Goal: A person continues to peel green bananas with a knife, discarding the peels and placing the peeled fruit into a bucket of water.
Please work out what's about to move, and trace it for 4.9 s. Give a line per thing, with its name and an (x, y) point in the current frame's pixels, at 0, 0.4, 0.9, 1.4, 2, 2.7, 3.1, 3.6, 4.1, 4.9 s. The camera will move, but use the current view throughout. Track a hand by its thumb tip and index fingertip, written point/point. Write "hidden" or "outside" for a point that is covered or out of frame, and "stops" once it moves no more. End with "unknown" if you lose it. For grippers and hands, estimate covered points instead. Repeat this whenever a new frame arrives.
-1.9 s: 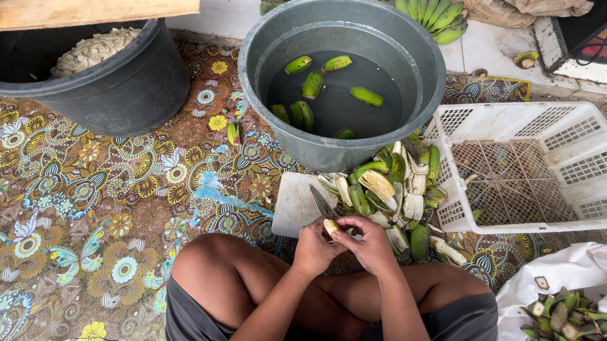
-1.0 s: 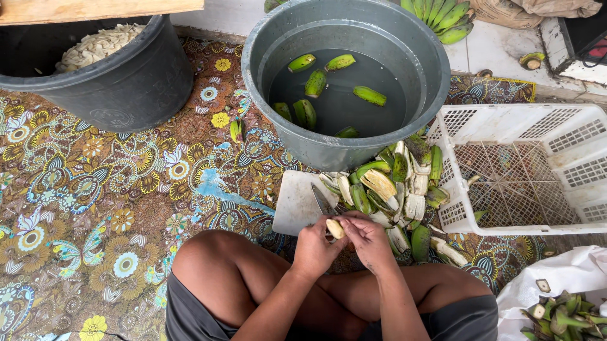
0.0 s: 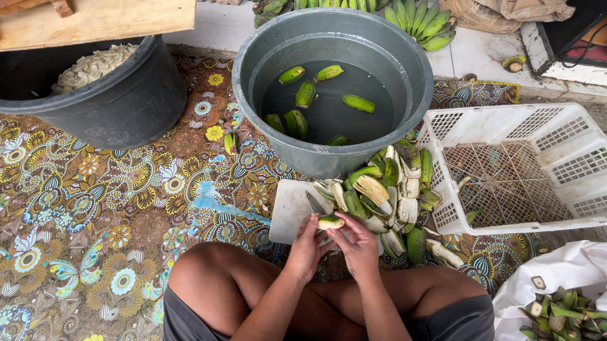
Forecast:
pale peeled banana: (330, 223) (333, 223) (332, 232) (335, 230) (328, 232) (339, 232) (341, 221) (337, 222) (336, 241) (336, 243)
green banana peel: (330, 219) (333, 226) (333, 233) (334, 233) (328, 234) (336, 229) (338, 222) (334, 222) (333, 239) (336, 241)
left hand: (315, 223)/(318, 222) (327, 230)/(328, 224) (315, 229)/(324, 232) (323, 227)/(335, 238) (310, 223)/(322, 229) (332, 231)/(339, 233) (338, 237)/(342, 227) (330, 236)/(335, 250) (345, 259)/(338, 249) (343, 253)/(334, 251)
right hand: (329, 236)/(337, 216) (333, 236)/(334, 212) (325, 242)/(329, 218) (327, 244)/(330, 220) (321, 245)/(324, 224) (339, 237)/(341, 220) (344, 227)/(338, 219) (342, 229)/(336, 226) (334, 235)/(329, 231) (342, 232)/(338, 231)

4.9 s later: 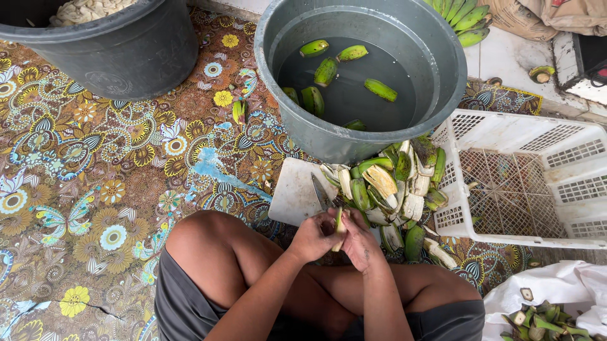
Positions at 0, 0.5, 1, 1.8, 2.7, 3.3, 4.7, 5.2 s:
pale peeled banana: (339, 228) (343, 208) (338, 211) (341, 215) (379, 222) (397, 205) outside hidden
green banana peel: (339, 225) (342, 208) (331, 208) (332, 206) (352, 185) (358, 214) hidden hidden
left hand: (345, 239)/(336, 236) (339, 221)/(343, 234) (323, 215)/(330, 229) (327, 216)/(329, 211) (347, 197)/(348, 193) (380, 194)/(380, 196) (109, 1)/outside (318, 103)/(313, 101)
right hand: (346, 218)/(341, 216) (344, 213)/(341, 209) (339, 217)/(340, 212) (349, 214)/(348, 208) (401, 219)/(385, 216) (412, 213)/(408, 203) (352, 109)/(346, 107) (368, 131)/(375, 137)

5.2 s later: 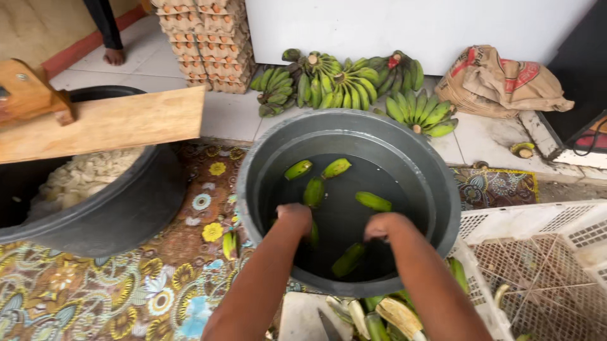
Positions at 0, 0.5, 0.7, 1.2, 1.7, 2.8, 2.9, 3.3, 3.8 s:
wooden-handled knife: (329, 328) (329, 328) (329, 328) (329, 328) (329, 328) (329, 328) (329, 328) outside outside
trimmed green banana: (312, 233) (312, 233) (312, 233) (312, 233) (312, 233) (344, 201) (338, 223) (303, 338) outside
left hand: (310, 227)/(304, 224) (302, 228)/(296, 231) (294, 228)/(286, 228) (292, 242)/(290, 242) (301, 232)/(301, 231) (342, 208)/(349, 204) (339, 230)/(347, 224) (308, 331)/(298, 303) (294, 320)/(291, 311)
right hand: (367, 248)/(376, 253) (346, 240)/(351, 248) (359, 235)/(360, 241) (364, 238)/(365, 243) (364, 229)/(362, 224) (366, 201)/(366, 185) (389, 226)/(387, 213) outside outside

